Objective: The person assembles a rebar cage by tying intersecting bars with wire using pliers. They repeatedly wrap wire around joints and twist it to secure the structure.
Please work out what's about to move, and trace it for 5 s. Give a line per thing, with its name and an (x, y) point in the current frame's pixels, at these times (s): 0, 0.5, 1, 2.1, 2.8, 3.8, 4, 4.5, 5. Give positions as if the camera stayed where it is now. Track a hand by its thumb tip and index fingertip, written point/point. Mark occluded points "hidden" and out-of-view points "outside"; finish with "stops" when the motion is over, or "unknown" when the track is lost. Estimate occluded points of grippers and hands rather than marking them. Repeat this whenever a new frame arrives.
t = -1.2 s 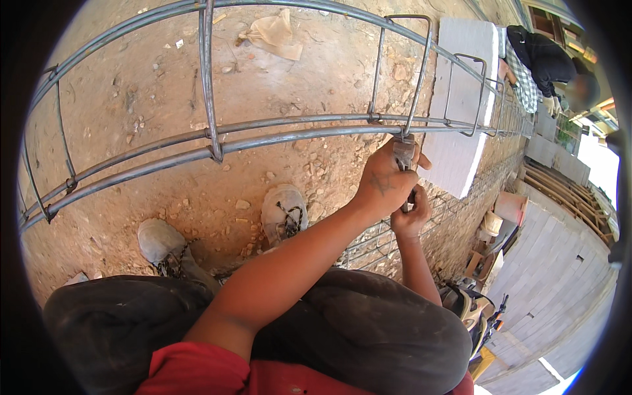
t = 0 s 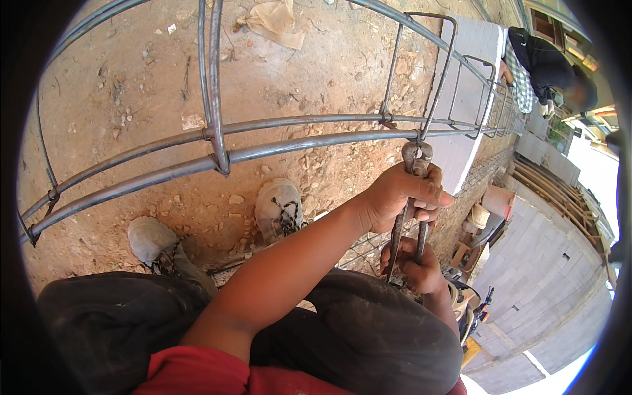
steel pincer pliers: (413, 202) (441, 191) (438, 181) (423, 194) (398, 195) (344, 158) (342, 123) stops
left hand: (442, 195)/(421, 195) (464, 172)/(448, 175) (455, 161)/(443, 165) (451, 174)/(435, 174) (429, 174)/(398, 162) (382, 149)/(341, 126) (421, 166)/(383, 141) (420, 175)/(422, 176) (390, 152)/(384, 148)
right hand: (400, 267)/(386, 252) (442, 233)/(468, 213) (443, 208)/(451, 207) (396, 238)/(400, 239) (387, 249)/(375, 249) (420, 305)/(416, 306) (449, 332)/(442, 332) (393, 289)/(385, 285) (395, 226)/(395, 207)

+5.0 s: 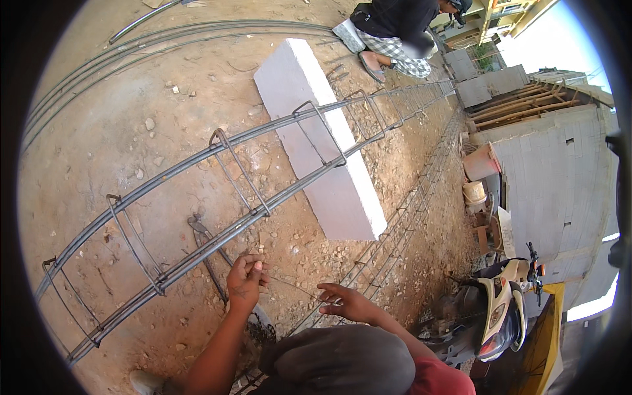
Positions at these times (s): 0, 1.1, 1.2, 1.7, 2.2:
short piece of thin tie wire: (290, 284) (268, 218) (263, 219) (252, 211) (252, 211)
left hand: (259, 260)/(257, 257) (263, 216)/(239, 220) (263, 205)/(239, 227) (261, 202)/(237, 225) (264, 187)/(242, 212)
right hand: (324, 313)/(321, 292) (268, 229)/(263, 220) (267, 230)/(263, 221) (258, 218)/(254, 209) (246, 221)/(247, 208)

